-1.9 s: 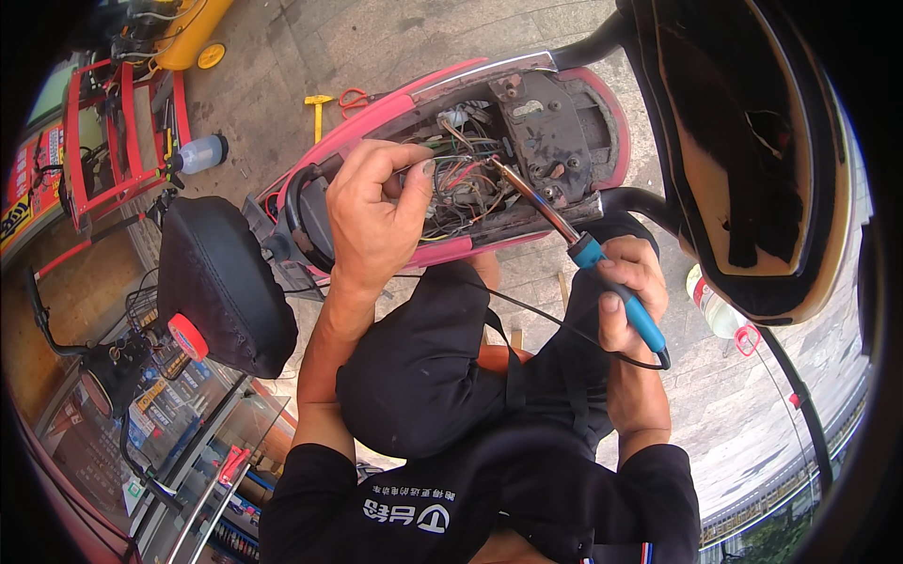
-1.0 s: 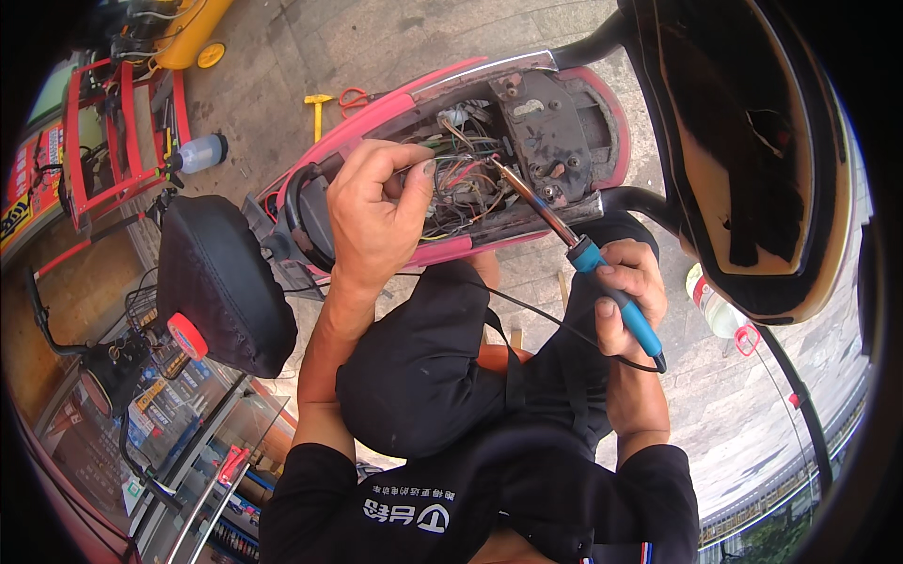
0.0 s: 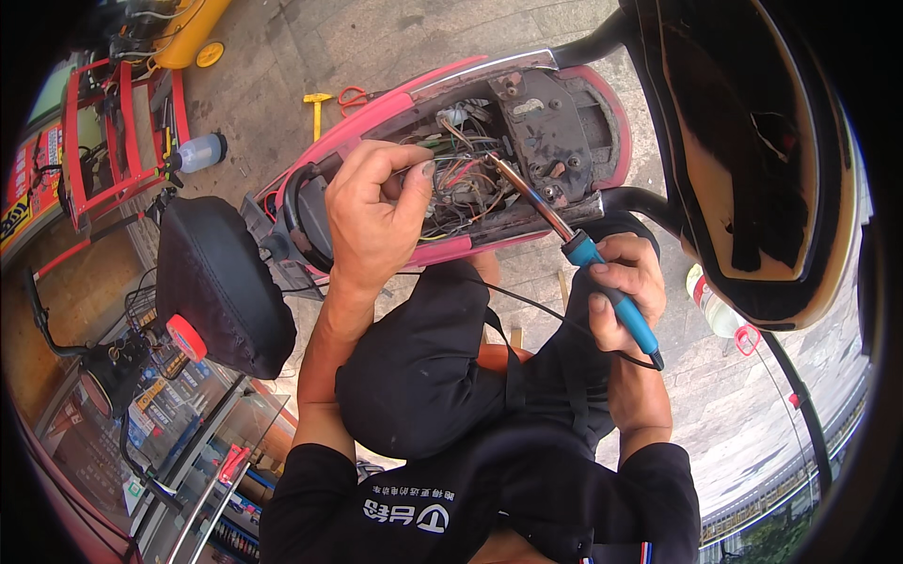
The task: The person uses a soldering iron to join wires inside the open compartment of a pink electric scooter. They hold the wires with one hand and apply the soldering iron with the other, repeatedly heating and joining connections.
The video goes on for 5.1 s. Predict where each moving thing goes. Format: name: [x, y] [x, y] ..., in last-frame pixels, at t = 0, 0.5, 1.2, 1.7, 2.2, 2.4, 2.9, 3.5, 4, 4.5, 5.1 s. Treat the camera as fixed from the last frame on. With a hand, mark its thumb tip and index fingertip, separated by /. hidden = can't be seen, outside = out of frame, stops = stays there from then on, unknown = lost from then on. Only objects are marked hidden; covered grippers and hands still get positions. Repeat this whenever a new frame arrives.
small tube of solder wire: [399, 180] [400, 183] [416, 186] [421, 184] [416, 186] [416, 186] [418, 185] [422, 185] [425, 185] [429, 184] [436, 186]

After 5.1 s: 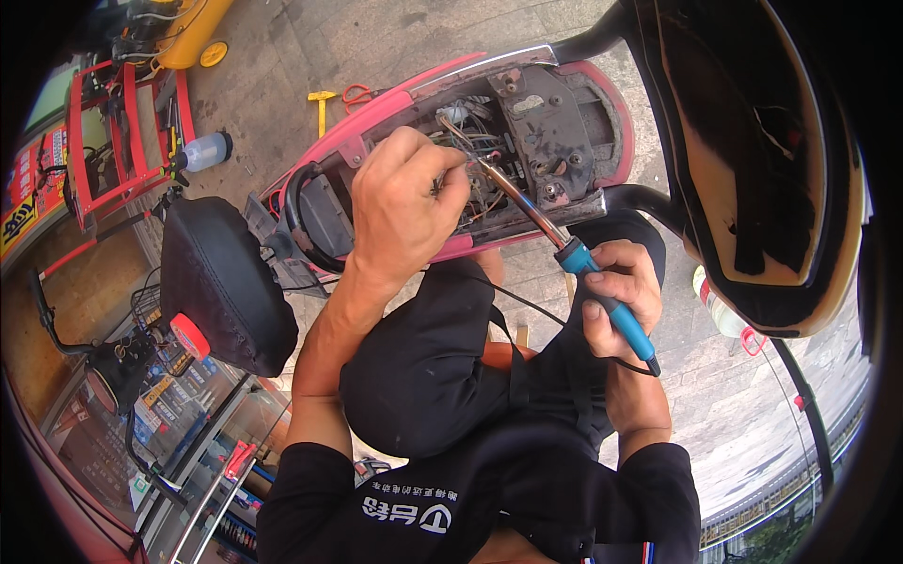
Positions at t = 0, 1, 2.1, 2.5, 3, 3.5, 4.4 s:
soldering iron with blue handle: [574, 257] [581, 259] [597, 251] [589, 260] [587, 260] [580, 259] [577, 255]
small tube of solder wire: [436, 185] [419, 194] [393, 185] [399, 193] [389, 194] [408, 202] [419, 197]
left hand: [454, 167]/[455, 159] [438, 174]/[442, 164] [420, 164]/[416, 153] [429, 170]/[424, 161] [413, 164]/[407, 150] [432, 178]/[431, 169] [443, 174]/[440, 169]
right hand: [584, 304]/[587, 278] [590, 308]/[596, 280] [614, 307]/[629, 266] [608, 313]/[620, 271] [612, 315]/[614, 272] [604, 311]/[606, 270] [597, 304]/[603, 266]

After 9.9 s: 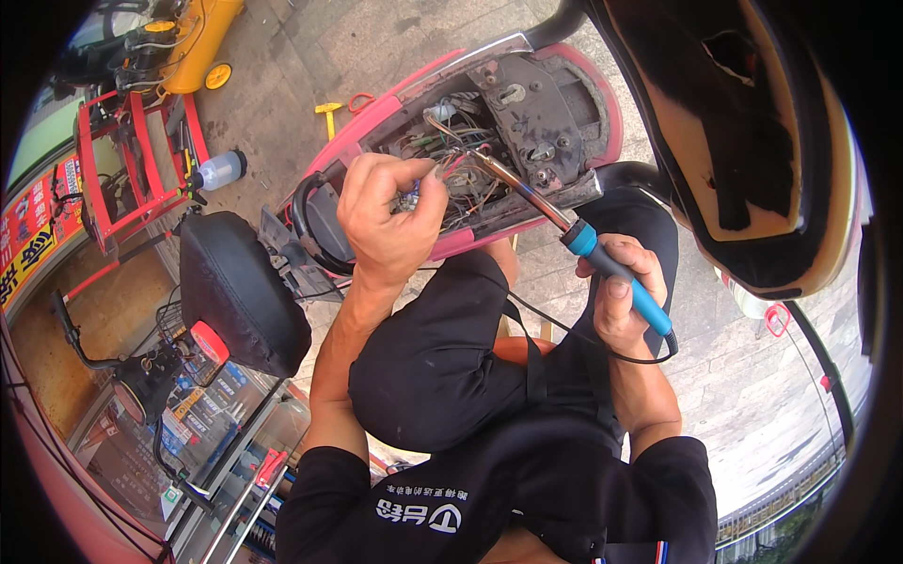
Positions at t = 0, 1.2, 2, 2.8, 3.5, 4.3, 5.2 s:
soldering iron with blue handle: [580, 238] [596, 254] [600, 268] [606, 260] [569, 255] [565, 249] [564, 246]
left hand: [427, 175]/[425, 169] [404, 168]/[392, 161] [394, 169]/[389, 159] [401, 166]/[388, 149] [430, 172]/[420, 167] [438, 170]/[431, 161] [442, 165]/[433, 157]
right hand: [611, 282]/[608, 242] [634, 302]/[631, 259] [598, 318]/[615, 310] [604, 316]/[627, 300] [572, 301]/[592, 284] [568, 294]/[587, 275] unknown

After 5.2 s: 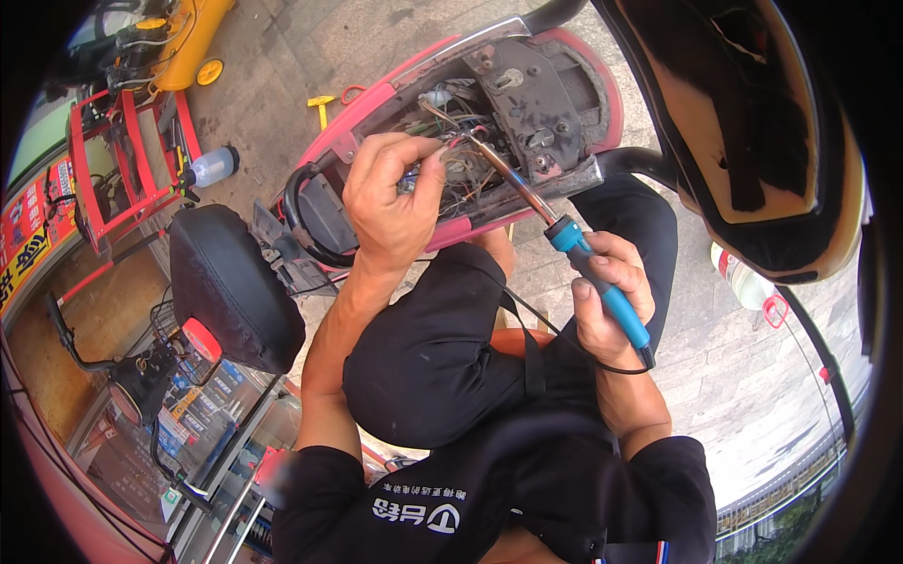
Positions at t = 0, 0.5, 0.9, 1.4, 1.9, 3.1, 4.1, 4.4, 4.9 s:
left hand: [438, 153]/[429, 144] [435, 157]/[430, 146] [434, 156]/[429, 147] [436, 157]/[431, 147] [438, 156]/[432, 146] [441, 158]/[441, 142] [449, 159]/[448, 145] [444, 162]/[439, 149] [427, 153]/[420, 143]

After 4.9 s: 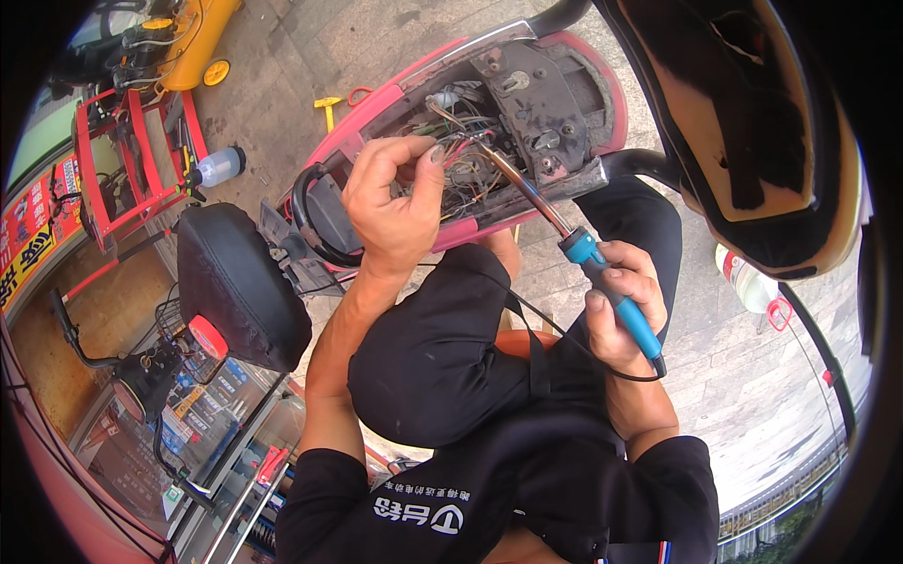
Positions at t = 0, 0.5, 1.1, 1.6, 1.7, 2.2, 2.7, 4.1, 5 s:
soldering iron with blue handle: [578, 247] [602, 221] [609, 222] [579, 230] stops
small tube of solder wire: [402, 185] [391, 186] [419, 186] [424, 186] [424, 187] [397, 185] [416, 177] [423, 172] [424, 174]
left hand: [434, 154]/[428, 143] [417, 152]/[410, 137] [391, 153]/[380, 132] [404, 150]/[394, 127] [403, 151]/[393, 127] [424, 157]/[419, 144] [439, 156]/[436, 145] [444, 152]/[441, 140] [447, 153]/[444, 141]
right hand: [584, 292]/[604, 272] [645, 255]/[631, 229] [666, 250]/[628, 234] [603, 274]/[614, 245] [600, 273]/[612, 245] [595, 275]/[607, 241] stops

